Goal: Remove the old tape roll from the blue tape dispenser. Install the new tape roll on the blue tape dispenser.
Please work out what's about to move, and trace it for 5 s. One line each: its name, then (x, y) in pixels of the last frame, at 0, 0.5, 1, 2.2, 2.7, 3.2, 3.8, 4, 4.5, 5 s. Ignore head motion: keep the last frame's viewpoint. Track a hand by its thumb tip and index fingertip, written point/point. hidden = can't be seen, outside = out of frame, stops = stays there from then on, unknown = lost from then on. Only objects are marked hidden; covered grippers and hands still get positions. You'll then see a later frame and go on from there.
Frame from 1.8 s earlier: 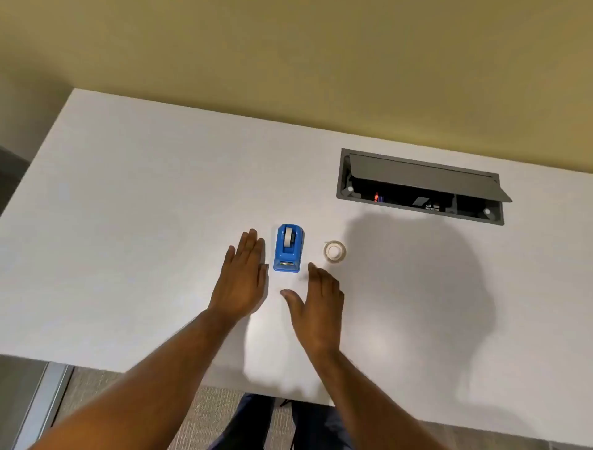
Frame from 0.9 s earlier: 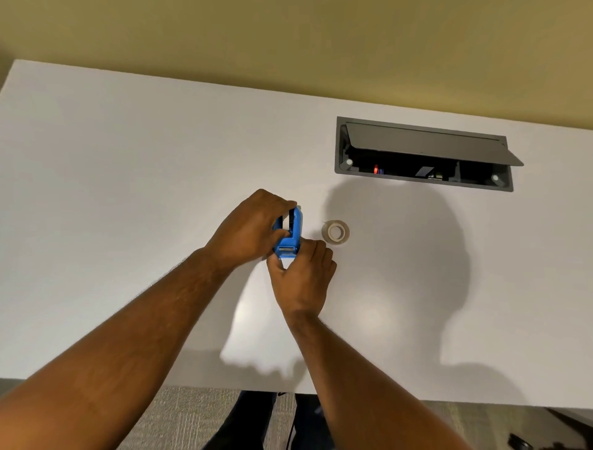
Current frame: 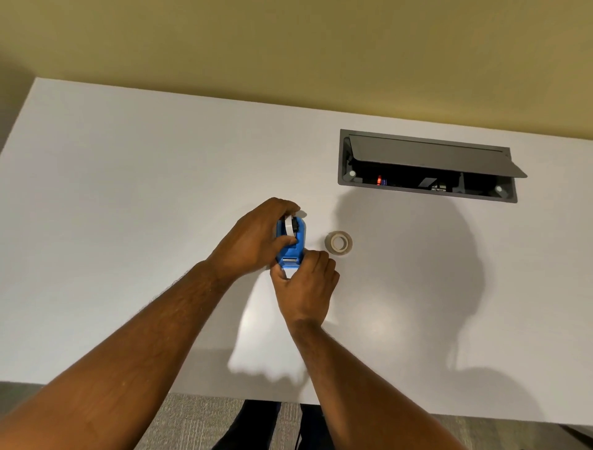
thin white tape roll: (289, 225) (286, 233) (287, 246) (239, 240) (239, 236) (231, 236) stops
thick beige tape roll: (339, 243) (339, 243) (339, 243) (339, 243) (339, 243) (339, 243) (339, 242) (339, 240) (320, 231) (306, 238)
black tape spindle: hidden (281, 234) (293, 245) (302, 250) (304, 252) (303, 246) (293, 245) (293, 244) (294, 235) (298, 235)
left hand: (294, 239)/(298, 211) (289, 245)/(282, 222) (292, 256)/(287, 231) (251, 250)/(241, 232) (248, 249)/(239, 227) (289, 244)/(295, 227) (289, 253)/(295, 237) (288, 252)/(293, 235) (289, 241)/(292, 224) (293, 244)/(297, 227)
right hand: (273, 262)/(303, 256) (308, 267)/(318, 243) (298, 253)/(297, 234) (307, 254)/(302, 243) (309, 255)/(304, 244) (307, 253)/(304, 239) (335, 247)/(347, 236) (326, 247)/(345, 234) (316, 243)/(321, 212) (305, 255)/(305, 219)

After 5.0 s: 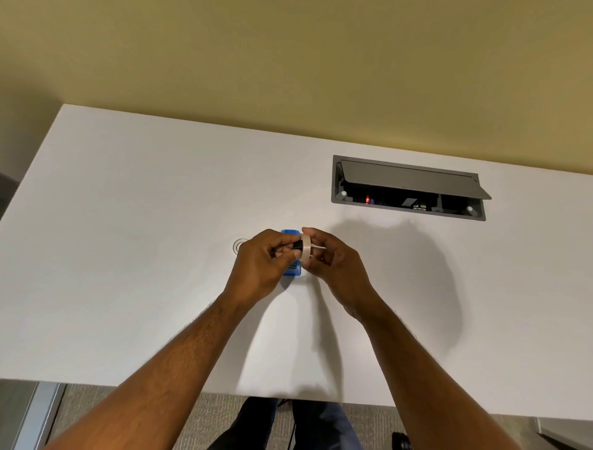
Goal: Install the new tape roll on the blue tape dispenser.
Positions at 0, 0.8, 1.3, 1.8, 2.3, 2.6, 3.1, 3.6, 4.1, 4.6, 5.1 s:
thick beige tape roll: (306, 247) (300, 254) (297, 242) (291, 241) stops
left hand: (295, 252)/(298, 238) (292, 258)/(293, 247) (272, 247)/(277, 238) (276, 247)/(278, 234) (284, 244)/(288, 235) (287, 245)/(288, 234) (285, 244)/(287, 233) (284, 246)/(282, 232) (279, 251)/(280, 226) stops
right hand: (304, 262)/(304, 231) (300, 271)/(299, 238) (298, 253)/(298, 225) (292, 252)/(292, 233) (287, 245)/(291, 226) (287, 246)/(291, 228) (288, 247)/(290, 233) (290, 254)/(292, 225) (295, 242)/(299, 257) (288, 246)/(292, 252) (290, 253)/(293, 259)

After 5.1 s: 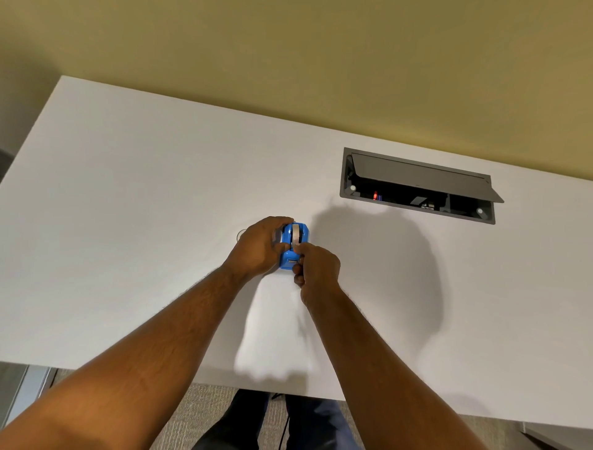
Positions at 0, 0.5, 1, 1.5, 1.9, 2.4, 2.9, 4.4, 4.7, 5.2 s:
right hand: (296, 246)/(297, 253) (296, 228)/(297, 244) (292, 237)/(294, 246) (296, 251)/(294, 257) (298, 264)/(295, 270) (297, 275)/(295, 286) (295, 279)/(290, 289) (292, 264)/(310, 264) (291, 266)/(307, 261) (290, 274)/(309, 262)

